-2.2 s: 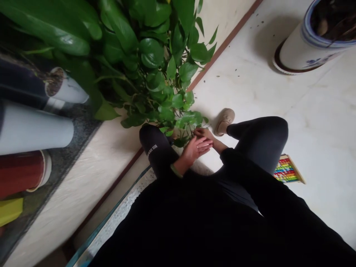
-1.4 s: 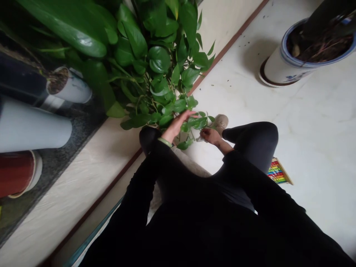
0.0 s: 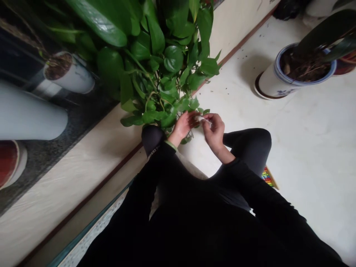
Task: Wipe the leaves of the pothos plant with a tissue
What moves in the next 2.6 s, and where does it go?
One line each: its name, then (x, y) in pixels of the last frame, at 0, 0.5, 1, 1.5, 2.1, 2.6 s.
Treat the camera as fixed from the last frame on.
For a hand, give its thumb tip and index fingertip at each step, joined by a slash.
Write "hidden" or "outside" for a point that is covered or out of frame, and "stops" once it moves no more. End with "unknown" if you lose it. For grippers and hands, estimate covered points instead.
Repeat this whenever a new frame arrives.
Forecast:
white tissue: (202, 119) (201, 134) (205, 138) (208, 141) (209, 142) (210, 144)
left hand: (188, 110)/(199, 109) (190, 111)/(200, 111) (212, 126)/(216, 118) (181, 134)/(185, 134) (192, 129)/(193, 130) (198, 134)/(197, 131)
right hand: (204, 119)/(202, 117) (204, 128)/(203, 129) unknown

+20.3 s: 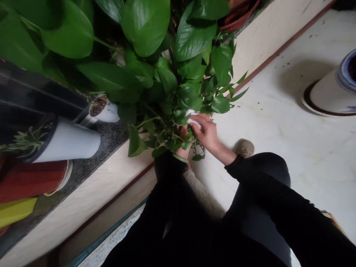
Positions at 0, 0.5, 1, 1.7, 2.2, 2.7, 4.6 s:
white tissue: (192, 119) (194, 123) (194, 119) (193, 120) (178, 133) (181, 134) (206, 146)
right hand: (192, 121)/(187, 118) (196, 130)/(188, 123) (197, 125)/(190, 119) (195, 126)/(189, 117) (186, 139)/(176, 134) (184, 139)/(177, 135) (208, 150)/(202, 145)

